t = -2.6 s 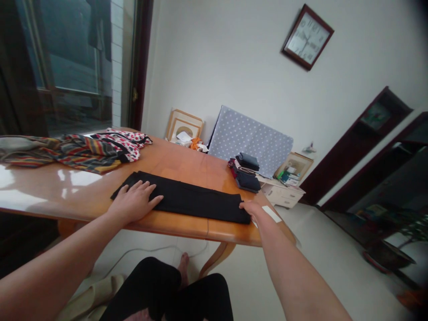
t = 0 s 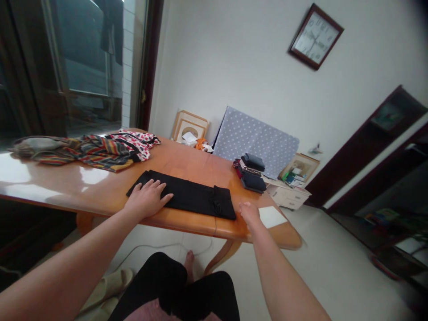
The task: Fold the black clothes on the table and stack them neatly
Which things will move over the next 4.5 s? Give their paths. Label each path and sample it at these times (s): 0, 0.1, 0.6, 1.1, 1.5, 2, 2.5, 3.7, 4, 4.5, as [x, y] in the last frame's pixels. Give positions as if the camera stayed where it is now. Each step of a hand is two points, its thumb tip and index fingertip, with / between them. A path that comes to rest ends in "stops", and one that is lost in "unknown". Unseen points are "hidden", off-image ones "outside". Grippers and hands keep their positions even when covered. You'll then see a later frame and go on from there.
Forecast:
black T-shirt: [187, 196] [187, 196] [187, 196] [187, 196] [187, 196] [187, 195] hidden [196, 198] stops
right hand: [240, 203]/[237, 208] [238, 205]/[236, 210] [252, 206]/[248, 207] [258, 209]/[255, 209] [245, 205]/[240, 208] [220, 201]/[222, 199] unknown

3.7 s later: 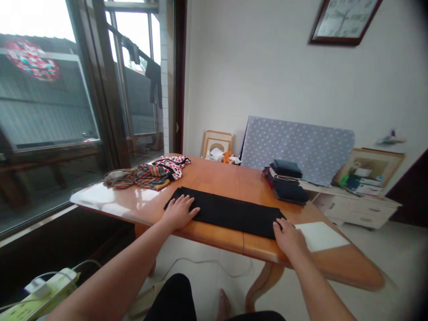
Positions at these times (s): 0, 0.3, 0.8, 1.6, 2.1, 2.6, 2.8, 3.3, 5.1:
black T-shirt: [224, 210] [226, 211] [224, 211] [224, 213] [223, 218] [221, 193] stops
left hand: [199, 209]/[195, 200] [199, 209]/[194, 200] [199, 209]/[194, 199] [187, 193]/[188, 185] [187, 192]/[188, 191] [191, 174]/[190, 173] [197, 174]/[198, 171] [198, 178]/[196, 176] [185, 181]/[187, 181]
right hand: [278, 226]/[277, 221] [277, 226]/[277, 221] [288, 224]/[285, 219] [281, 214]/[281, 208] [272, 211]/[270, 209] [262, 188]/[261, 188] [261, 187]/[260, 184] [259, 189]/[257, 187] [269, 194]/[265, 194]

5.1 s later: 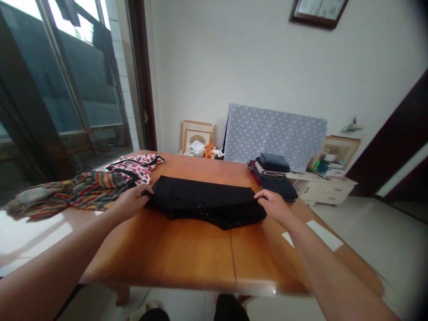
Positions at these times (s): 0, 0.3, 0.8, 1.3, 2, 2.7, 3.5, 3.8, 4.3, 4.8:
black T-shirt: [206, 201] [205, 199] [205, 200] [202, 214] [209, 212] [200, 204] [206, 209] [209, 206] [206, 218] [205, 219]
left hand: [150, 195]/[154, 193] [159, 191]/[160, 191] [154, 194]/[157, 192] [138, 221]/[148, 214] [208, 210]/[209, 211] [249, 205]/[244, 201] [260, 232]/[257, 228] [245, 215]/[243, 217] [185, 183]/[183, 182] [183, 187]/[179, 180]
right hand: [261, 200]/[255, 199] [249, 194]/[246, 190] [238, 221]/[235, 225] [252, 240]/[248, 244] [266, 225]/[264, 218] [277, 217]/[273, 220] [281, 217]/[277, 222] [279, 217]/[275, 222] [253, 191]/[249, 190] [239, 194]/[244, 189]

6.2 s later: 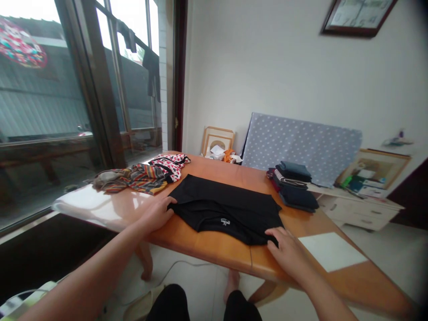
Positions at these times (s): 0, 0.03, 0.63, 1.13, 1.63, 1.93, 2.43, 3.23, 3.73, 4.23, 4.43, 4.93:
black T-shirt: [225, 207] [225, 207] [226, 207] [226, 209] [225, 208] [225, 209] [225, 208] [224, 210] [223, 211] [225, 216] stops
left hand: [171, 210]/[177, 203] [170, 210]/[177, 203] [171, 202]/[176, 202] [177, 211]/[181, 210] [195, 227]/[196, 227] [198, 231]/[198, 228] [194, 226]/[195, 229] [194, 229]/[191, 229] [196, 231]/[194, 224] [196, 234]/[193, 227] [196, 234]/[193, 227] [196, 230]/[192, 218]
right hand: [273, 242]/[266, 234] [273, 241]/[267, 235] [282, 234]/[273, 228] [286, 240]/[278, 234] [259, 244]/[255, 244] [250, 243]/[253, 237] [255, 238]/[253, 237] [262, 251]/[259, 245] [262, 252]/[263, 244] [261, 253]/[262, 246] [262, 254]/[264, 245] [261, 252]/[261, 240]

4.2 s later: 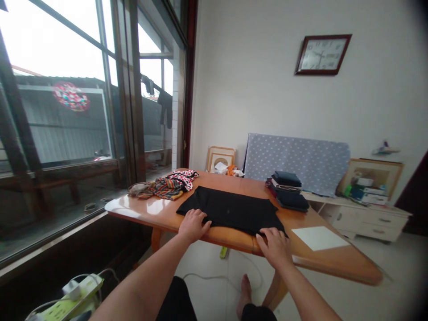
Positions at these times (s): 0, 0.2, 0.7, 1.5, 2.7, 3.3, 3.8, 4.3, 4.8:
left hand: [211, 222]/[208, 219] [211, 222]/[208, 218] [211, 219]/[207, 213] [202, 216]/[198, 208] stops
right hand: [260, 236]/[261, 233] [261, 236]/[262, 231] [260, 236]/[260, 229] [261, 238]/[261, 229] [260, 234]/[260, 227] [283, 226]/[281, 224] [283, 228]/[284, 233] [283, 224]/[285, 228] [283, 228]/[283, 225]

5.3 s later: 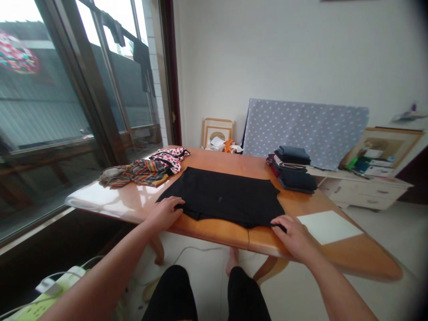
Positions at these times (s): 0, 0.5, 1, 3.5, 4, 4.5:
black T-shirt: [223, 197] [224, 195] [223, 197] [221, 206] [221, 183] [226, 162]
left hand: [181, 209]/[185, 203] [183, 201]/[182, 204] [182, 206]/[179, 209] [188, 173]/[188, 173] [187, 153]/[186, 152] [173, 157]/[171, 154]
right hand: [277, 228]/[272, 224] [277, 216]/[274, 217] [280, 228]/[278, 229] [271, 187]/[270, 187] [272, 163]/[273, 162] [285, 167]/[285, 164]

